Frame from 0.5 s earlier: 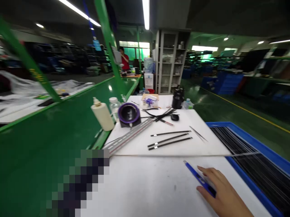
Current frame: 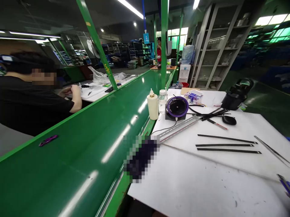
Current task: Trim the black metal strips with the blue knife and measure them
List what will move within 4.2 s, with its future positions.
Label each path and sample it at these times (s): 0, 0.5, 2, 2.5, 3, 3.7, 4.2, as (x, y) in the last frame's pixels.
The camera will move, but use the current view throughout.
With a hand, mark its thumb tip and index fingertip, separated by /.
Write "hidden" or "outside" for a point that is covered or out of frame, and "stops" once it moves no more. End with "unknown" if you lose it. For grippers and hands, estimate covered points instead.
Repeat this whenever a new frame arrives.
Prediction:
blue utility knife: (282, 198) (289, 192) hidden hidden hidden hidden hidden
black metal strip: (229, 151) (229, 151) outside outside outside outside outside

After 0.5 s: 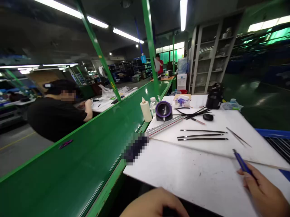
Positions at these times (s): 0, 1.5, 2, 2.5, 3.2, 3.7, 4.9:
blue utility knife: (244, 165) hidden hidden hidden hidden hidden (200, 209)
black metal strip: (203, 139) (208, 216) (179, 195) (169, 211) outside (181, 197) (180, 196)
left hand: outside outside (180, 191)/(185, 197) (175, 195)/(177, 207) (179, 193)/(179, 207) (182, 192)/(178, 212) (183, 192)/(178, 210)

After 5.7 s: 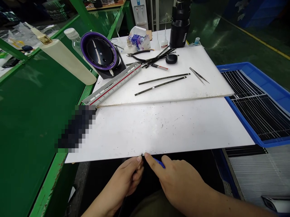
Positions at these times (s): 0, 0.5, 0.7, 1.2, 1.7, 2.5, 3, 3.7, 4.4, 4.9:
blue utility knife: (160, 163) (161, 162) (161, 163) (153, 152) hidden hidden (157, 162) (157, 162) (156, 163) (156, 164)
black metal strip: (142, 157) (142, 157) (141, 157) (136, 159) (139, 156) stops
left hand: (142, 155)/(138, 173) (142, 156)/(137, 173) (142, 155)/(136, 174) (138, 160)/(141, 172) (138, 155)/(135, 170) stops
right hand: (166, 176)/(146, 154) (164, 172)/(147, 154) (165, 174)/(147, 154) (169, 169)/(151, 151) (161, 171)/(144, 153) (161, 171)/(144, 154) (161, 174)/(143, 154) (160, 174)/(143, 153) (161, 172)/(145, 153) (160, 177)/(144, 153)

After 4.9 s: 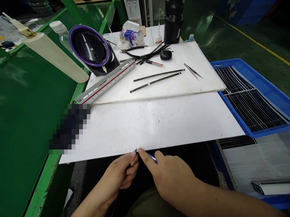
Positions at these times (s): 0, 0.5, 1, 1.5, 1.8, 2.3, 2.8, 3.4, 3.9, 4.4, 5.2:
blue utility knife: (153, 159) (153, 159) (154, 159) (154, 159) (154, 159) (154, 158) (155, 158) (155, 158) (154, 156) (143, 149) (154, 157)
right hand: (157, 171)/(141, 150) (156, 168)/(141, 149) (157, 168)/(141, 148) (158, 172)/(140, 149) (158, 168)/(142, 149) (158, 169)/(141, 149) (158, 168)/(141, 149) (159, 170)/(141, 150) (158, 169)/(140, 150) (159, 165)/(144, 148) (158, 169)/(140, 150)

